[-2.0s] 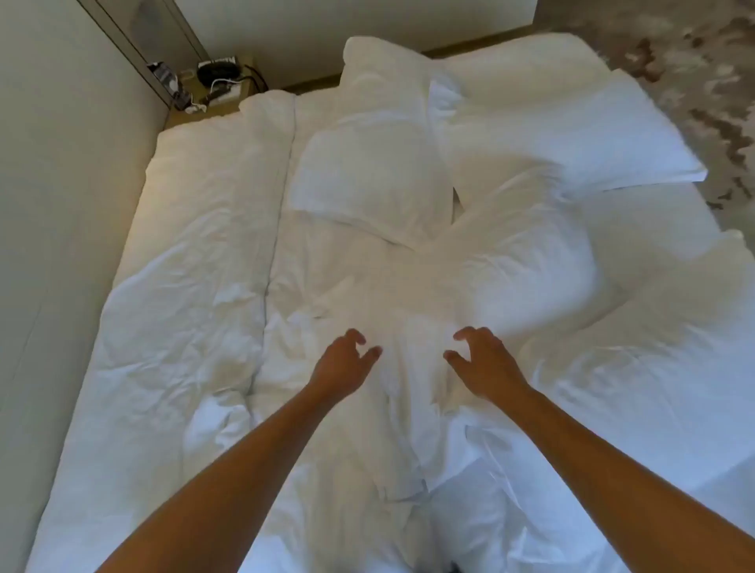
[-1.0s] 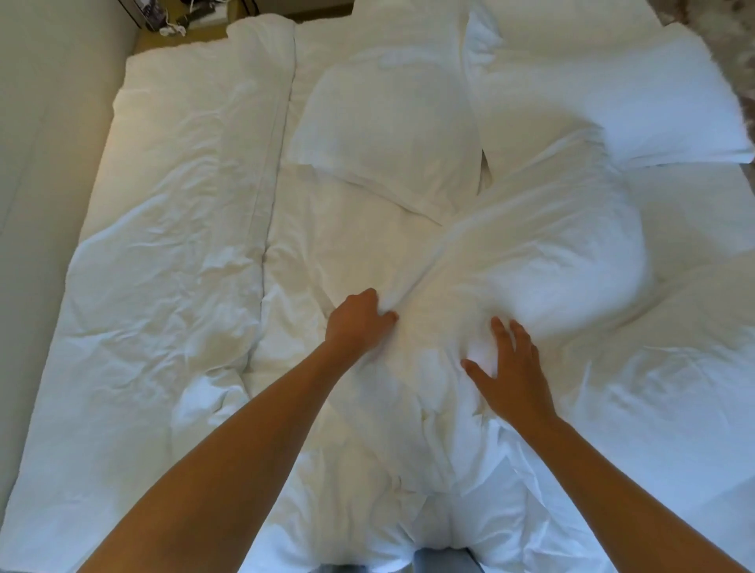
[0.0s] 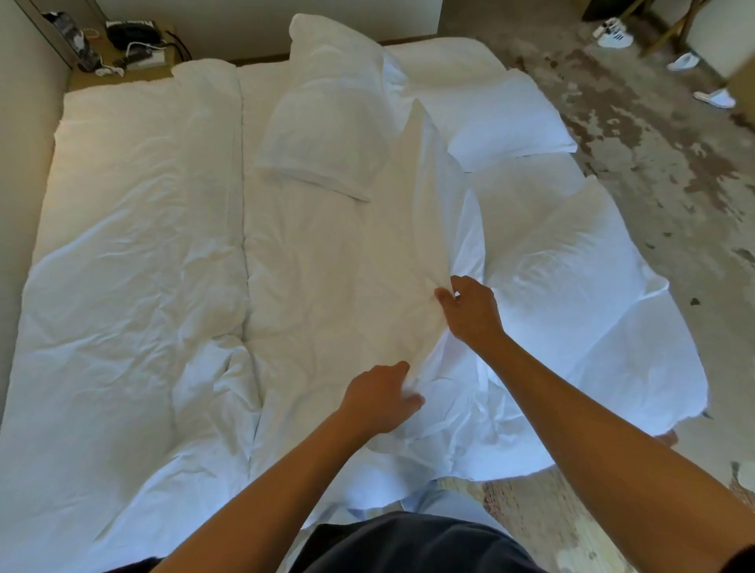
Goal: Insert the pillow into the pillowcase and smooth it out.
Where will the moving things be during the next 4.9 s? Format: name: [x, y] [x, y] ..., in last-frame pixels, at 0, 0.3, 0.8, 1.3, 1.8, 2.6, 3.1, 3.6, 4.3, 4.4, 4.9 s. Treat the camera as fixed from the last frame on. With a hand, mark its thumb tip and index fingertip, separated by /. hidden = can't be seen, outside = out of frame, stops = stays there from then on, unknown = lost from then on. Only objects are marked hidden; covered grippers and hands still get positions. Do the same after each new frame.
large white pillow: [413, 301] [423, 305] [464, 314] [464, 310] [422, 339] [249, 418] [248, 451] [249, 455] [254, 450] [262, 447] [296, 424]
left hand: [424, 393]/[404, 380] [495, 461]/[485, 417] [487, 278]/[519, 240] [479, 255]/[467, 267] [355, 229]/[343, 249] [238, 332]/[239, 360] [193, 409]/[198, 431] [188, 416]/[189, 433] [169, 410]/[173, 414] [174, 420]/[177, 414] [188, 435]/[187, 436]
right hand: [442, 288]/[450, 306] [475, 299]/[491, 322] [558, 364]/[575, 394] [555, 362]/[554, 380] [488, 276]/[494, 295] [325, 320]/[334, 282] [286, 356]/[297, 335] [318, 327]/[314, 325] [331, 291]/[334, 301] [333, 292]/[338, 300] [346, 293]/[346, 303]

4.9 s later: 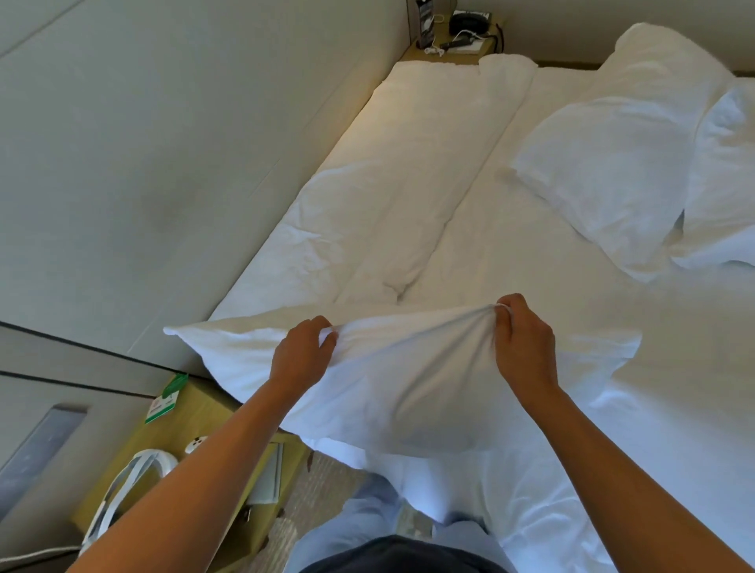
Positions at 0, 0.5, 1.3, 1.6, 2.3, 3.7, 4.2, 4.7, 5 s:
large white pillow: [399, 378] [409, 383] [401, 261] [371, 238] [346, 298] [306, 256] [315, 269] [342, 279] [328, 267]
left hand: [332, 329]/[330, 330] [316, 323]/[317, 335] [166, 158]/[178, 188] [137, 166]/[154, 189] [212, 251]/[213, 264] [115, 196]/[128, 208] [155, 213]/[166, 225] [180, 217]/[187, 223] [153, 190]/[164, 197]
right hand: [506, 307]/[501, 316] [485, 329]/[485, 330] [359, 98]/[370, 110] [315, 102]/[324, 105] [334, 183]/[332, 192] [260, 99]/[265, 102] [285, 120]/[290, 125] [284, 129]/[289, 134] [257, 101]/[262, 106]

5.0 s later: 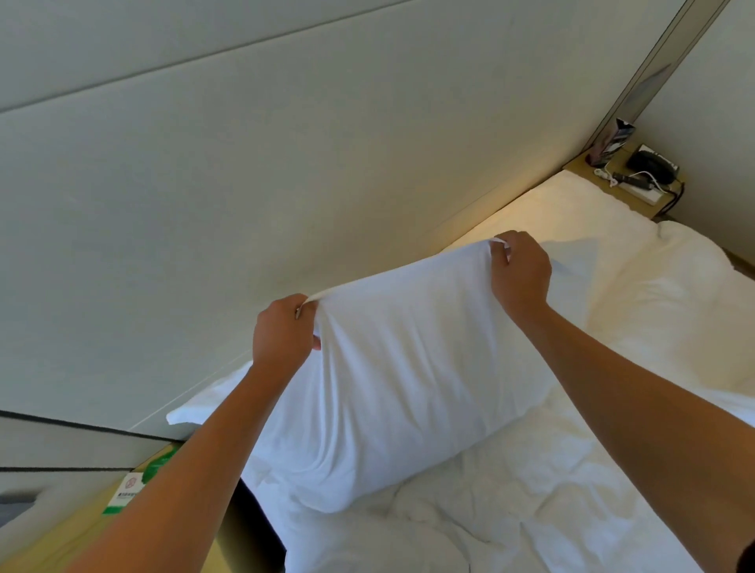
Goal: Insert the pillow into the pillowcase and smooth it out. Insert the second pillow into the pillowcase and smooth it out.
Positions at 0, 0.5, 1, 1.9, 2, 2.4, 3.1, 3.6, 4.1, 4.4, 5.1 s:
large white pillow: [401, 372] [383, 354] [366, 307] [369, 305] [368, 306] [375, 310] stops
left hand: [304, 307]/[314, 323] [286, 275]/[286, 292] [279, 260]/[278, 260] [314, 359]/[323, 320] [315, 361]/[323, 321] [341, 391]/[345, 352] outside outside outside outside outside
right hand: [502, 242]/[497, 245] [461, 220]/[458, 222] [410, 281]/[423, 258] [351, 320]/[409, 307] [354, 323]/[408, 310] [399, 382]/[423, 368] outside outside outside outside outside

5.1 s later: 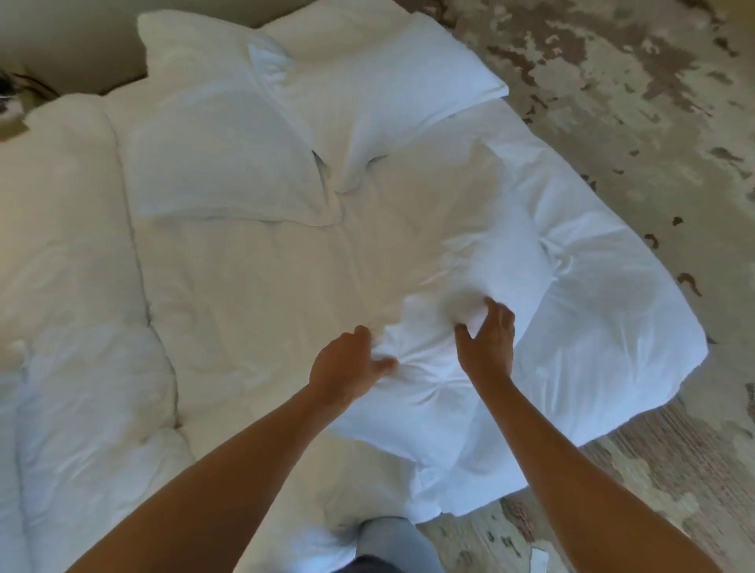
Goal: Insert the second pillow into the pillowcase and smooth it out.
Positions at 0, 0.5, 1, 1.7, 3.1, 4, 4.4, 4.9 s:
smaller white pillow: [454, 313] [316, 411] [315, 451] [330, 464] [300, 471] [191, 495] outside outside
left hand: [394, 361]/[364, 347] [220, 491]/[191, 447] [204, 531]/[184, 508] [207, 518]/[205, 525] [175, 514]/[180, 523] outside outside outside
right hand: [458, 328]/[488, 302] [269, 421]/[269, 356] [281, 442]/[295, 440] [309, 405]/[311, 397] [299, 397]/[306, 380] [200, 344]/[220, 352] outside outside

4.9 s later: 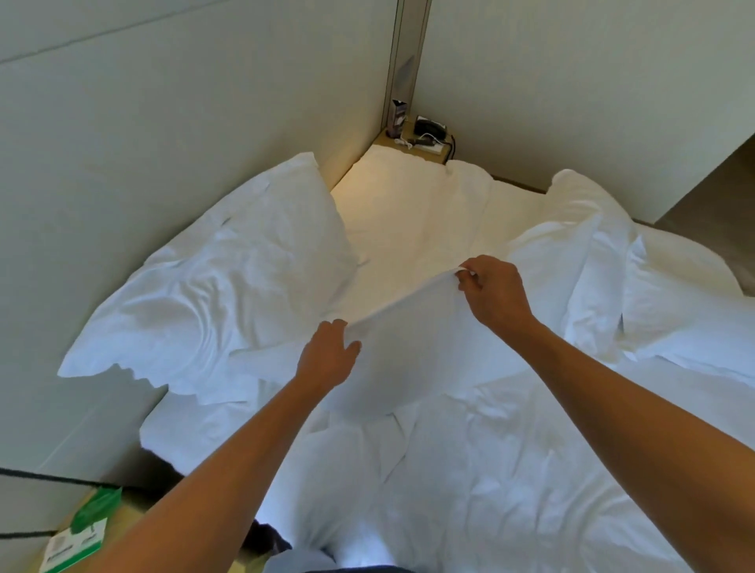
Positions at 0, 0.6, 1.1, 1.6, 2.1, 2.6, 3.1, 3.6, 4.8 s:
smaller white pillow: [419, 337] [340, 332] [356, 330] [383, 327] [389, 329] [354, 301] [358, 302] [334, 301] [310, 289]
left hand: [356, 341]/[344, 330] [300, 344]/[295, 363] [300, 349]/[295, 354] [308, 351]/[304, 351] [303, 331]/[303, 347] [274, 312]/[280, 329] [306, 321]/[309, 336] [271, 302]/[277, 313] [261, 316]/[261, 320]
right hand: [465, 270]/[463, 274] [411, 317]/[414, 322] [420, 321]/[423, 322] [426, 299]/[434, 307] [423, 283]/[427, 292] [378, 232]/[383, 240] [391, 244]/[395, 253] [355, 234]/[353, 234] [319, 305]/[351, 296]

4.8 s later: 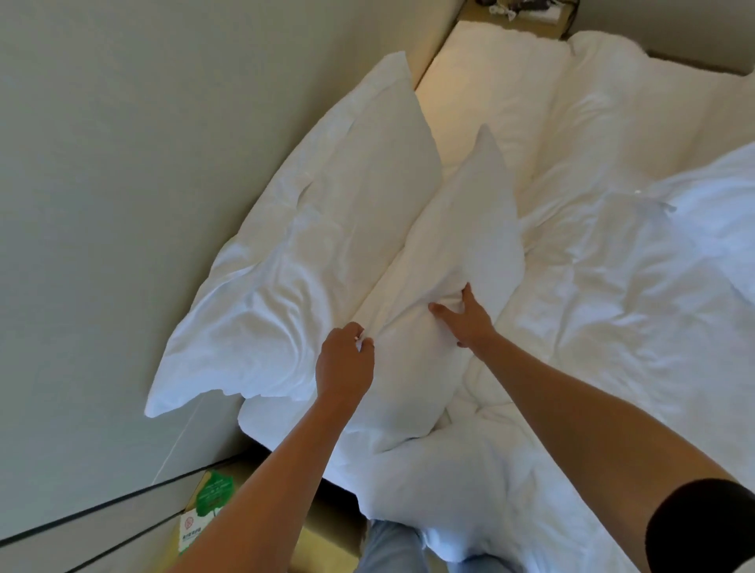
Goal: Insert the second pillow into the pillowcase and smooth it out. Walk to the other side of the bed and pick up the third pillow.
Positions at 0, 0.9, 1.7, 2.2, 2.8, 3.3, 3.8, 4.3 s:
smaller white pillow: [431, 301] [462, 416] hidden hidden hidden hidden hidden hidden
left hand: [364, 337]/[363, 340] [558, 514]/[533, 499] outside unknown
right hand: [430, 304]/[469, 282] outside outside unknown

